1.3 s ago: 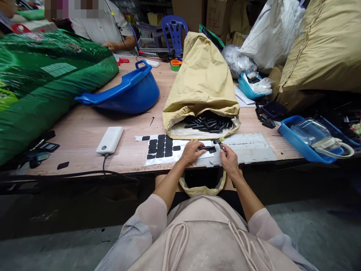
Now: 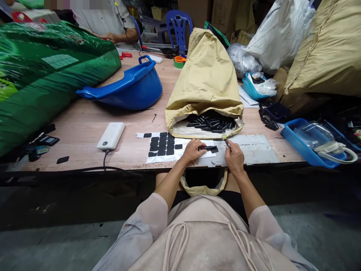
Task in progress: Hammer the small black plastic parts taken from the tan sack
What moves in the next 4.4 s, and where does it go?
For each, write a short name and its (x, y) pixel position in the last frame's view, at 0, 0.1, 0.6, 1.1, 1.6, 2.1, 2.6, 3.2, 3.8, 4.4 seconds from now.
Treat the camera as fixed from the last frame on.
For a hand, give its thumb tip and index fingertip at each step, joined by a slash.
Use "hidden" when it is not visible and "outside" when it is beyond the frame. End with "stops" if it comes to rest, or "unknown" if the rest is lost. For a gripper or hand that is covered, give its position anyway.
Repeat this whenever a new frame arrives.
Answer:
small hammer with yellow-green tipped head: (227, 142) (228, 141) (226, 144) (227, 144) (227, 144) (226, 143) (226, 144) (221, 145) (212, 147) (225, 143)
left hand: (205, 150)/(206, 148) (205, 150)/(206, 148) (204, 151)/(206, 148) (208, 156)/(209, 154) (205, 183)/(207, 181) (192, 125)/(192, 123) (206, 148)/(206, 145) (207, 149)/(207, 147) stops
right hand: (228, 147)/(226, 139) (232, 147)/(229, 139) (231, 148)/(228, 142) (230, 148)/(228, 142) (230, 149)/(228, 142) (230, 149)/(228, 142) (230, 149)/(228, 142) (225, 149)/(221, 145) (215, 151)/(212, 146) (229, 145)/(226, 142)

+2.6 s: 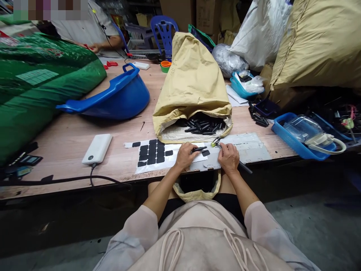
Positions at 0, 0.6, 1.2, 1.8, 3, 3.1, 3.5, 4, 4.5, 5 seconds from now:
small hammer with yellow-green tipped head: (218, 145) (212, 148) (202, 150) (217, 144) (216, 144) (216, 144) (216, 144) (216, 145) (216, 144) (208, 152)
small black plastic part: hidden hidden hidden hidden hidden hidden (189, 129) (195, 146) (199, 151) (198, 152)
left hand: (198, 151)/(198, 148) (200, 153)/(199, 150) (200, 152)/(199, 150) (200, 154)/(199, 150) (199, 189)/(200, 186) (205, 182)/(206, 181) (190, 131)/(191, 129) (192, 148)/(194, 146) (199, 153)/(199, 151) (200, 153)/(199, 150)
right hand: (222, 149)/(220, 143) (216, 151)/(212, 147) (206, 154)/(202, 149) (221, 146)/(218, 143) (220, 147)/(218, 144) (220, 148)/(218, 144) (219, 148)/(218, 145) (219, 148)/(218, 145) (220, 147)/(218, 143) (212, 154)/(208, 150)

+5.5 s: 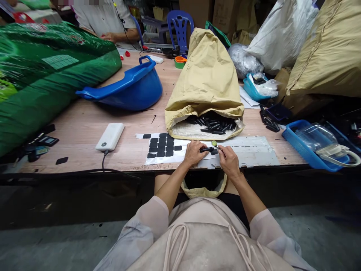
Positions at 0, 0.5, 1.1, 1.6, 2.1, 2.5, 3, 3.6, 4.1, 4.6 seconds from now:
small black plastic part: hidden hidden hidden (204, 129) (205, 144) (206, 148) (205, 148) (205, 148) (207, 147) (215, 171)
left hand: (207, 152)/(207, 149) (206, 151)/(206, 149) (206, 185)/(206, 180) (204, 131)/(205, 128) (204, 146)/(204, 145) (206, 151)/(206, 148) (206, 150)/(206, 148) (207, 150)/(206, 147) (205, 147)/(206, 148) (214, 173)/(213, 171)
right hand: (219, 150)/(216, 146) (225, 148)/(224, 144) (225, 148)/(224, 145) (224, 148)/(224, 147) (225, 148)/(224, 146) (225, 147)/(223, 144) (220, 152)/(216, 146) (220, 147)/(217, 142) (224, 147)/(223, 143) (224, 147)/(223, 144)

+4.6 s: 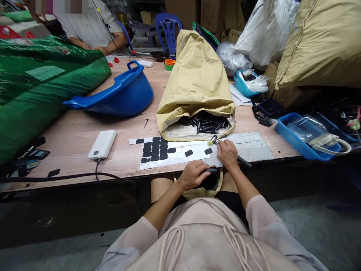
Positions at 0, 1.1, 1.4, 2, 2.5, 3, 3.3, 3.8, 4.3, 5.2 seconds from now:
small hammer with yellow-green tipped head: (217, 143) (215, 143) (216, 143) (216, 143) (210, 148) (211, 145) (216, 143) stops
small black plastic part: hidden (196, 127) (198, 140) (201, 149) (201, 149) (202, 148) (203, 147) (202, 147) (210, 161) hidden
left hand: (209, 172)/(209, 170) (199, 128)/(196, 130) (198, 142)/(197, 141) (201, 151)/(202, 149) (202, 151)/(202, 148) (202, 151)/(202, 148) (201, 147)/(202, 148) (198, 145)/(199, 150) (207, 161)/(206, 163) (202, 133)/(204, 130)
right hand: (218, 145)/(218, 142) (218, 146)/(217, 144) (218, 146)/(217, 144) (219, 146)/(215, 141) (213, 150)/(209, 145) (213, 147)/(209, 143) (218, 145)/(216, 142) stops

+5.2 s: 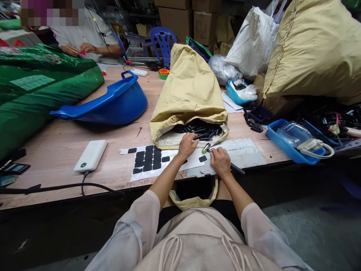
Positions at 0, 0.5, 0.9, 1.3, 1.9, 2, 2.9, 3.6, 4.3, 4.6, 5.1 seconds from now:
small hammer with yellow-green tipped head: (209, 151) (209, 151) (210, 150) (207, 153) (202, 155) (205, 152) (210, 152) (209, 151) (210, 151) (210, 152) (203, 151)
small black plastic part: (199, 137) (199, 140) (197, 155) (197, 156) (195, 155) (197, 155) (207, 188) hidden hidden hidden hidden
small black plastic part: hidden hidden hidden hidden hidden hidden hidden (204, 136) (199, 150) (198, 152) (196, 152)
left hand: (197, 140)/(198, 138) (197, 143)/(198, 141) (197, 157)/(197, 155) (196, 158)/(197, 155) (196, 158)/(197, 155) (196, 159)/(197, 155) (204, 189)/(206, 186) (207, 136)/(204, 137) (196, 154)/(195, 153) (194, 156)/(193, 155) (194, 156)/(194, 154)
right hand: (212, 153)/(211, 151) (212, 153)/(211, 152) (213, 152)/(211, 150) (209, 157)/(205, 151) (205, 157)/(201, 153) (208, 154)/(206, 149) (212, 153)/(212, 151) (211, 154)/(211, 153) (212, 154)/(211, 152) (214, 155)/(211, 150) (207, 155)/(202, 148)

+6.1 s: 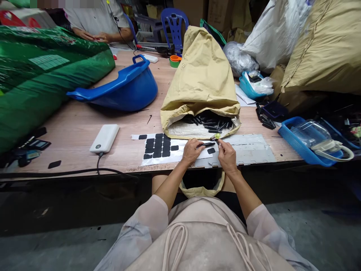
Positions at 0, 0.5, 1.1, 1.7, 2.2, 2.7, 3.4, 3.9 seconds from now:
left hand: (203, 146)/(204, 144) (202, 147)/(203, 144) (202, 146)/(203, 145) (202, 146)/(203, 145) (202, 149)/(204, 143) (202, 146)/(203, 144) (192, 188)/(192, 189) (211, 133)/(213, 130)
right hand: (220, 146)/(216, 139) (222, 145)/(220, 140) (222, 145)/(219, 140) (217, 149)/(212, 142) (225, 143)/(222, 137) (224, 146)/(222, 141) (224, 147)/(222, 143) (224, 147)/(222, 144)

